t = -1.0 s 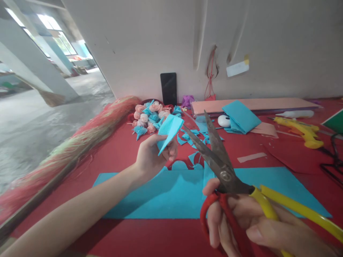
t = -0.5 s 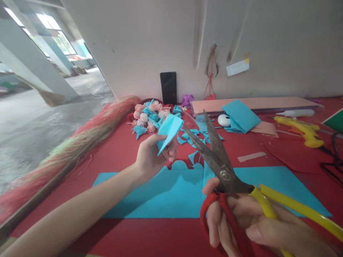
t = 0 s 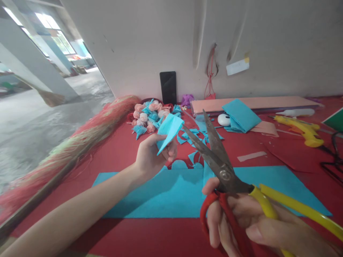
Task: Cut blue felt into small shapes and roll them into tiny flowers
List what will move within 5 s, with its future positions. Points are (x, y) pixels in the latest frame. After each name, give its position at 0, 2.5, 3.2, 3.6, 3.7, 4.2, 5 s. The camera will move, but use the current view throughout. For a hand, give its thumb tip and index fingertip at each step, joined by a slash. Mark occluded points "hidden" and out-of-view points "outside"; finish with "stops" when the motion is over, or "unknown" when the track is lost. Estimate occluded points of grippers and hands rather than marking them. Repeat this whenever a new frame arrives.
scissors with red and yellow handles: (236, 183) (240, 183) (256, 182) (258, 184) (257, 184) (250, 182) (252, 182)
large rounded blue felt petal: (170, 131) (178, 144) (190, 131) (195, 132) (196, 135) (194, 133) (200, 141)
left hand: (168, 138)/(167, 147) (174, 149)/(164, 163) (178, 135)/(171, 154) (177, 137)/(173, 156) (178, 138)/(174, 156) (177, 136)/(171, 152) (180, 145)/(176, 160)
right hand: (237, 226)/(205, 193) (249, 224)/(208, 199) (256, 222)/(226, 201) (256, 218)/(228, 201) (249, 213)/(224, 200) (234, 199)/(225, 206) unknown

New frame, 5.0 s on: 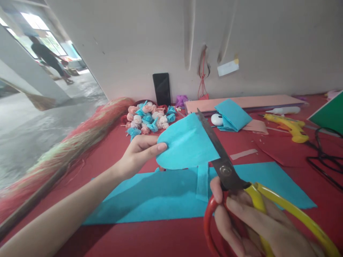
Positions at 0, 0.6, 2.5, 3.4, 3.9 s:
scissors with red and yellow handles: (234, 181) (234, 182) hidden (242, 176) (242, 176)
large rounded blue felt petal: (188, 143) (191, 150) (194, 144) (202, 189) (193, 183)
left hand: (167, 147)/(165, 163) (174, 153)/(167, 169) (180, 151)/(176, 167) (193, 155)/(204, 185) (195, 193)/(186, 218)

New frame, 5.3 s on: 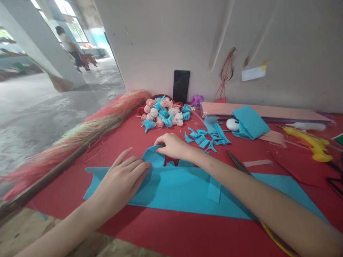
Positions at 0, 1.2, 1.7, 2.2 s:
narrow blue felt offcut strip: (214, 189) (214, 189) (218, 180) (207, 151)
right hand: (151, 151)/(152, 148) (211, 194)/(191, 198) (239, 169)/(232, 166) (224, 156)/(221, 155)

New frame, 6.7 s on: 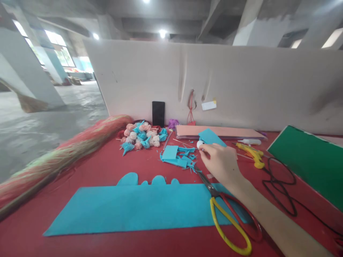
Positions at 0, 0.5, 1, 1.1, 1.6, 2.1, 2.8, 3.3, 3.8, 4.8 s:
tiny blue felt petal: (145, 183) (145, 183) (145, 183) (145, 183) (145, 183) (145, 183) (145, 183) (145, 183) (149, 181) (150, 174)
right hand: (200, 151)/(202, 150) (197, 154)/(196, 156) (184, 181)/(180, 182) (182, 190)/(176, 190) (171, 195)/(167, 201) (170, 197)/(169, 200) (171, 195)/(170, 200) stops

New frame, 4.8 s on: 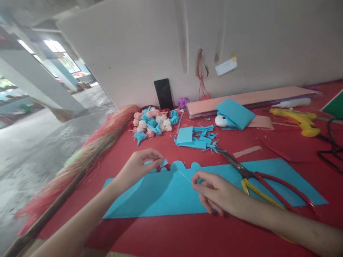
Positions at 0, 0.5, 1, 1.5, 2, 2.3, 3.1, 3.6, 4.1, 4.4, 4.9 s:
tiny blue felt petal: (163, 163) (196, 175) (186, 173) (197, 182) (200, 187) (200, 190) (198, 195) (199, 196) (203, 195) (207, 196) (214, 197)
thin metal rod: (186, 178) (209, 184) (201, 178) (232, 201) (252, 246) (254, 249) (258, 252) (258, 248) (267, 248) (272, 248) (282, 248)
left hand: (164, 160)/(163, 163) (186, 174)/(198, 167) (181, 169)/(188, 165) (189, 180)/(202, 177) (194, 184)/(204, 176) (186, 169)/(197, 186) (193, 186)/(197, 205) (191, 198)/(197, 195) (194, 199)/(195, 203) (192, 192)/(193, 197) (198, 195)/(208, 208)
right hand: (193, 185)/(193, 190) (214, 188)/(197, 171) (204, 184)/(191, 174) (200, 193)/(201, 210) (205, 205)/(206, 231) (201, 201)/(231, 247) (200, 203)/(192, 219) (200, 206)/(197, 229) (202, 207)/(225, 236) (212, 202)/(237, 235) (212, 210)/(216, 235)

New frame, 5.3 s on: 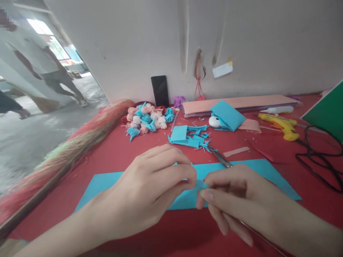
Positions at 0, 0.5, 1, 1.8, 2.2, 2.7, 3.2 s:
left hand: (184, 180)/(190, 190) (186, 178)/(191, 179) (187, 184)/(195, 191) (191, 182)/(194, 190) (192, 182)/(194, 193) (195, 183)/(193, 194) (200, 184)/(195, 196)
right hand: (200, 194)/(211, 218) (193, 192)/(210, 212) (200, 196)/(212, 222) (206, 189)/(210, 209) (209, 189)/(210, 211) (202, 192)/(206, 214) (214, 194)/(208, 220)

